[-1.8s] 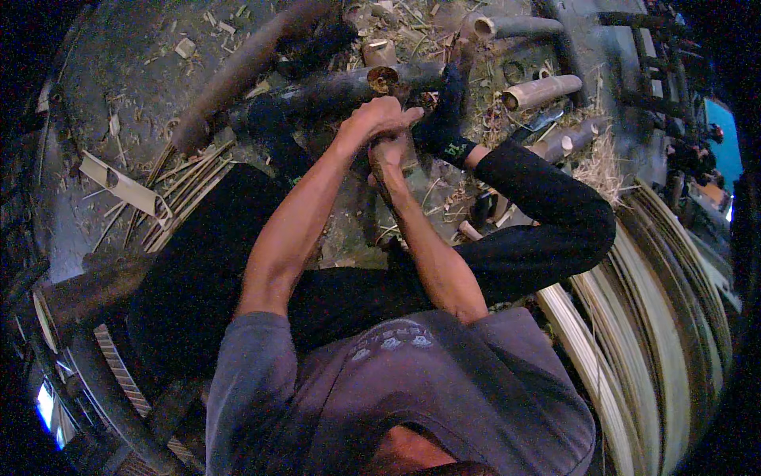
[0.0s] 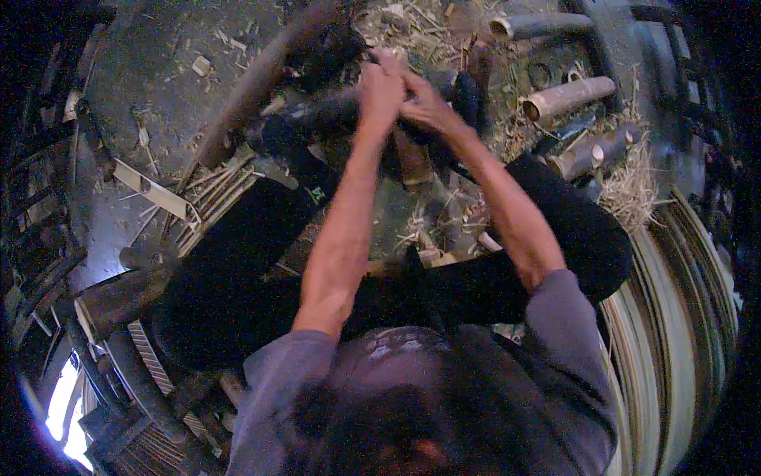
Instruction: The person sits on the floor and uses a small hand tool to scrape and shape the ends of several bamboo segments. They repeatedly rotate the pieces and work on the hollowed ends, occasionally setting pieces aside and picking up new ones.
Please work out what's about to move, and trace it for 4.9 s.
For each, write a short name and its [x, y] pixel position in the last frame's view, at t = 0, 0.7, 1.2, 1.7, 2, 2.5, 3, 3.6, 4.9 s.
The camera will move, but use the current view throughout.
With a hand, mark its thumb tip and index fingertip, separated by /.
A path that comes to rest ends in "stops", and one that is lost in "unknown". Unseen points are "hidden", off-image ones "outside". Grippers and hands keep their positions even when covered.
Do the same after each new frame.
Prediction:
carving knife with dark wrapped handle: [410, 101] [397, 134] [388, 134] [365, 115] [411, 129] [416, 123] [378, 136] [497, 7] [391, 49]
left hand: [386, 54]/[379, 76] [395, 103]/[389, 117] [383, 99]/[376, 117] [370, 81]/[361, 92] [427, 107]/[404, 132] [410, 91]/[399, 112] [322, 37]/[313, 39] [321, 3]/[322, 11] outside/[360, 3]
right hand: [385, 107]/[382, 68] [375, 138]/[378, 109] [372, 141]/[377, 105] [331, 105]/[351, 88] [396, 132]/[411, 100] [400, 125]/[397, 94] [383, 110]/[371, 109] outside [362, 10]/[370, 7]

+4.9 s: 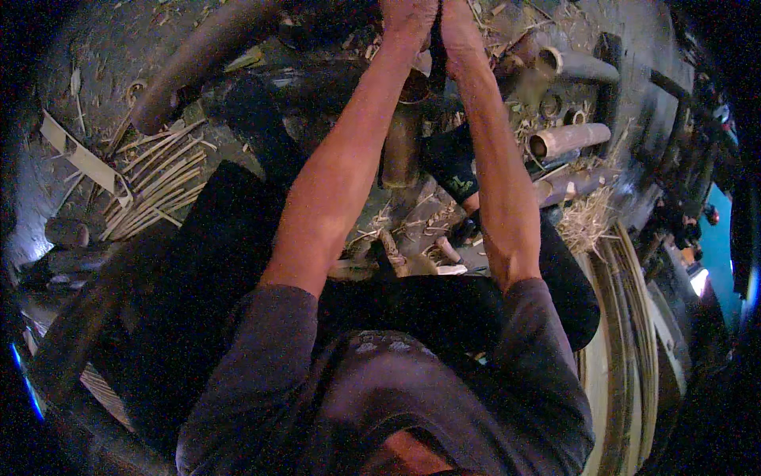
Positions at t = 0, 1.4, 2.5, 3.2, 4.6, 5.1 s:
carving knife with dark wrapped handle: [436, 36] [345, 33] [434, 35] [348, 18] [410, 122] [436, 115]
left hand: outside [306, 23]/[316, 11] [504, 6]/[506, 9] [316, 1]/outside [433, 127]/[401, 110] [443, 94]/[432, 109]
right hand: outside [324, 45]/[320, 22] [481, 18]/[463, 3] [344, 17]/[339, 11] [377, 128]/[439, 105] [417, 126]/[434, 97]

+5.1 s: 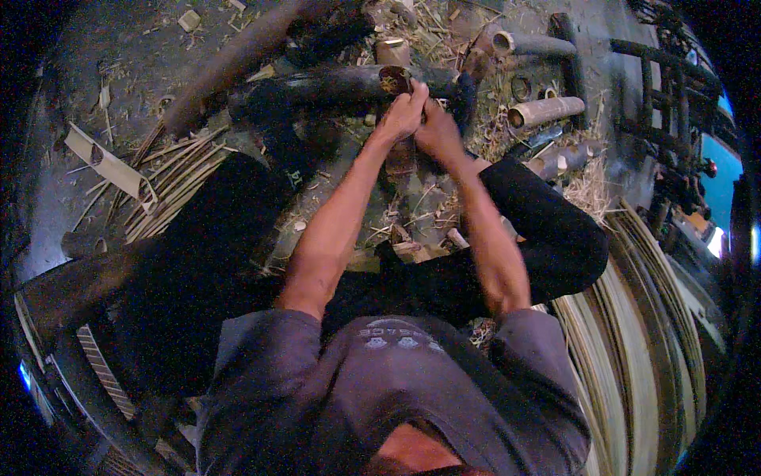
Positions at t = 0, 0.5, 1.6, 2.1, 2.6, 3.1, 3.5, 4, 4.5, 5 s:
carving knife with dark wrapped handle: [422, 109] [422, 121] [383, 124] [361, 167] [381, 186] stops
bamboo frame with two legs and a crossbar: [553, 109] [553, 109] [553, 109] [553, 109] [553, 109] [551, 108] [579, 143] [655, 215] outside outside
left hand: [423, 85]/[418, 105] [434, 92]/[416, 109] [398, 90]/[373, 102] [373, 67]/[346, 58] [370, 81]/[347, 59] [360, 87]/[345, 65] [399, 51]/[379, 42] unknown
right hand: [406, 115]/[416, 91] [410, 124]/[416, 98] [379, 104]/[371, 90] [348, 177]/[366, 140] [614, 141]/[604, 119] [530, 98]/[521, 108] [536, 148]/[541, 154] [579, 195]/[586, 185] [513, 81]/[519, 72] [495, 72]/[511, 44]

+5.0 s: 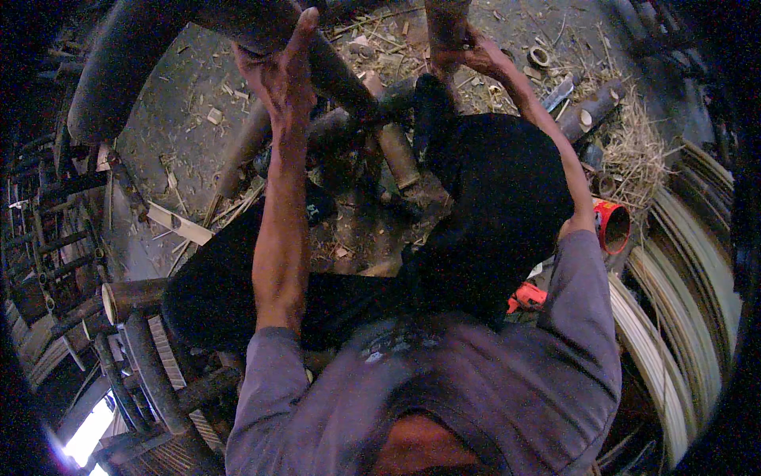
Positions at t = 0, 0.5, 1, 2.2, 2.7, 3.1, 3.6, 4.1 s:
bamboo frame with two legs and a crossbar: [345, 18] [348, 17] [342, 22] [304, 29] outside [341, 9] [318, 14] [331, 6]
left hand: [309, 6]/outside [309, 10]/[260, 6] [316, 13]/[261, 9] [357, 33]/[306, 25] [345, 50]/[305, 39] [356, 42]/[313, 36] [367, 46]/[313, 23] [366, 44]/[318, 25]
right hand: [449, 58]/[453, 25] [444, 58]/[447, 28] [440, 56]/[448, 29] outside unknown

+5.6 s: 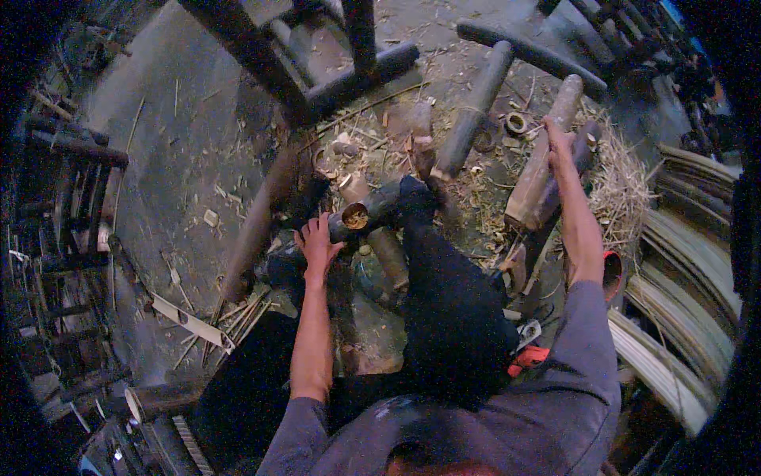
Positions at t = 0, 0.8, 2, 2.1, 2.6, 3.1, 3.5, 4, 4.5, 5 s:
carving knife with dark wrapped handle: [383, 295] [383, 295] [375, 270] [375, 271] [361, 242] [387, 255] [396, 244] [378, 231] [358, 277] [354, 281]
dark bamboo pole with carved holes: [333, 232] [333, 232] [324, 239] [325, 239] [327, 240] [332, 241] [326, 240] [318, 243] [332, 232] [330, 243]
bamboo frame with two legs and a crossbar: [552, 133] [527, 153] stops
left hand: [341, 246]/[325, 215] [345, 236]/[328, 208] [353, 226]/[332, 207] [352, 226]/[333, 210] [355, 214]/[332, 209] [382, 214]/[344, 201] [373, 212]/[340, 203] [345, 238]/[332, 205] [352, 228]/[335, 201] [365, 242]/[330, 210]
right hand: [543, 113]/[555, 130] [384, 266]/[371, 255] [364, 244]/[363, 252] [363, 244]/[362, 253] [350, 234]/[362, 236] [381, 228]/[379, 238] [376, 222]/[383, 237] [361, 226]/[378, 231] [361, 244]/[353, 259] [360, 253]/[358, 265]

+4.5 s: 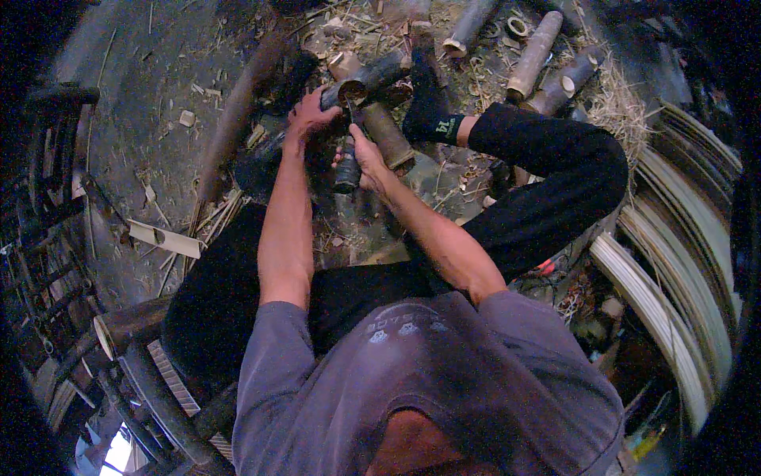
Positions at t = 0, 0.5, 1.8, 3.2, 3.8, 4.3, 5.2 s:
carving knife with dark wrapped handle: [348, 157] [342, 165] [370, 72] [377, 197] stops
dark bamboo pole with carved holes: [321, 105] [320, 116] [324, 116] [322, 113] [320, 117] [261, 42] [316, 114]
short reddish-brown bamboo piece: [422, 38] [422, 38] [422, 38] [422, 38] [424, 38] [508, 40] [494, 50]
left hand: [341, 111]/[321, 87] [355, 123]/[316, 93] [335, 122]/[325, 90] [306, 110]/[311, 142] [297, 109]/[313, 131] [280, 28]/[249, 26] [334, 110]/[323, 86]
right hand: [352, 123]/[342, 140] [349, 136]/[346, 151] [370, 84]/[370, 65] [404, 77]/[410, 78] [434, 69]/[451, 70] [491, 48]/[502, 57] [380, 152]/[385, 115]

